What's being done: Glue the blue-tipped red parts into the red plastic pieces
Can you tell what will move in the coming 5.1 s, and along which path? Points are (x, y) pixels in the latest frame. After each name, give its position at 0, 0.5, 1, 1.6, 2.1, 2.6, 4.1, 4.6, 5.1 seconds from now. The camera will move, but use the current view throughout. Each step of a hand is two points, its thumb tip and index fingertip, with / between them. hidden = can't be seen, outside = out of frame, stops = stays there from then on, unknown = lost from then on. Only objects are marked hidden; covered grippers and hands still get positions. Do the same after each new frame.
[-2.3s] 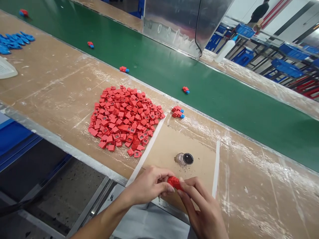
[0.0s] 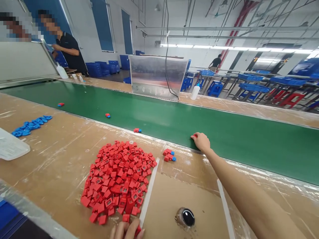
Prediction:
blue-tipped red part: (192, 137) (214, 192) (204, 224) (201, 226) outside outside hidden hidden hidden
blue-tipped red part: (137, 130) (137, 130) (137, 130) (137, 130) (137, 130) (137, 130) (137, 130) (137, 130) (197, 156)
square red plastic piece: (137, 230) (140, 237) outside outside outside outside hidden hidden hidden
right hand: (193, 136)/(194, 136) (217, 198)/(210, 185) (207, 232)/(203, 219) (206, 234)/(197, 222) outside outside unknown

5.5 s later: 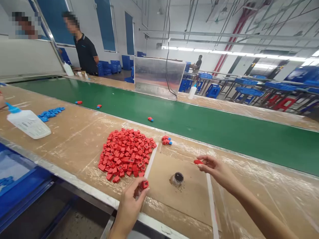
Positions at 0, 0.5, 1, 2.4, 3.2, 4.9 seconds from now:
blue-tipped red part: (199, 162) (188, 181) (179, 179) (176, 199) (181, 209) hidden
blue-tipped red part: (150, 119) (150, 119) (150, 119) (150, 119) (150, 119) (196, 135)
square red plastic piece: (145, 185) (171, 194) (171, 197) (175, 202) (175, 206) hidden
left hand: (147, 187)/(147, 182) (176, 199)/(174, 197) (176, 202)/(175, 199) (176, 210)/(181, 203) (177, 214)/(180, 211) unknown
right hand: (197, 163)/(196, 159) (191, 182)/(189, 177) (187, 182)/(185, 179) (184, 207)/(180, 203) (180, 211)/(178, 211) (195, 134)/(195, 136)

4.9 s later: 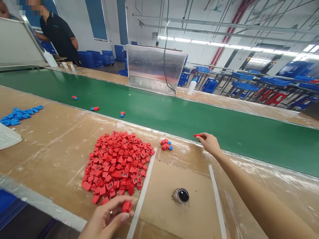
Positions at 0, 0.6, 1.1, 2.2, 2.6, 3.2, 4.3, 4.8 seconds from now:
blue-tipped red part: (197, 136) (201, 197) (196, 199) (197, 203) (188, 223) (182, 230) outside hidden
square red plastic piece: hidden (177, 220) (176, 222) (177, 225) (177, 225) (175, 227) outside hidden
right hand: (198, 137)/(197, 138) (203, 206)/(200, 199) (198, 207)/(194, 201) (200, 215)/(193, 207) (192, 235)/(186, 226) (189, 238)/(181, 236) outside unknown

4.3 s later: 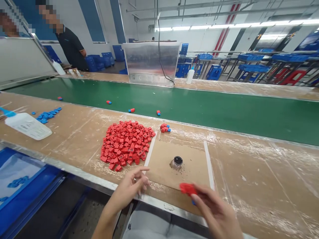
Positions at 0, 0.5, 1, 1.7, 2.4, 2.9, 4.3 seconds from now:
blue-tipped red part: (159, 113) (159, 113) (159, 113) (183, 119) (178, 162) (172, 164) (165, 182)
square red plastic piece: hidden hidden hidden (136, 164) (171, 179) (172, 181) (174, 186)
left hand: (147, 177)/(148, 169) (138, 156)/(134, 154) (138, 164)/(139, 162) (137, 165)/(139, 157) (179, 187)/(177, 180) (178, 189)/(177, 180) (177, 191)/(178, 187)

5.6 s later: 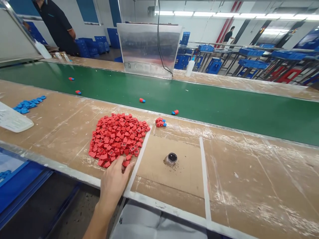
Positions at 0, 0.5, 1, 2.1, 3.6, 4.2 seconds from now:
blue-tipped red part: (175, 112) (175, 112) (178, 111) (174, 159) (160, 178) (157, 182)
square red plastic piece: (126, 163) (129, 163) (138, 171) (160, 174) (164, 182) (161, 183)
left hand: (130, 163)/(126, 164) (132, 164)/(130, 165) (143, 172)/(143, 169) (163, 175)/(163, 172) (167, 191)/(169, 188) (165, 190)/(169, 185)

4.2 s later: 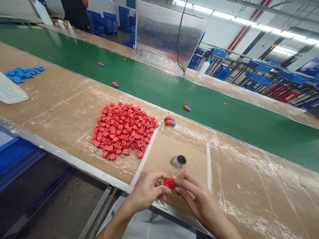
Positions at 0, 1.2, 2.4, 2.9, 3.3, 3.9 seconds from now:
blue-tipped red part: (187, 108) (187, 108) (224, 107) (222, 169) (209, 168) (203, 165)
square red plastic piece: (140, 155) hidden (143, 164) (161, 161) (164, 168) (171, 176)
left hand: (171, 190)/(174, 185) (142, 148)/(135, 151) (145, 167)/(142, 169) (163, 164)/(164, 153) (167, 173)/(167, 168) (175, 183)/(172, 181)

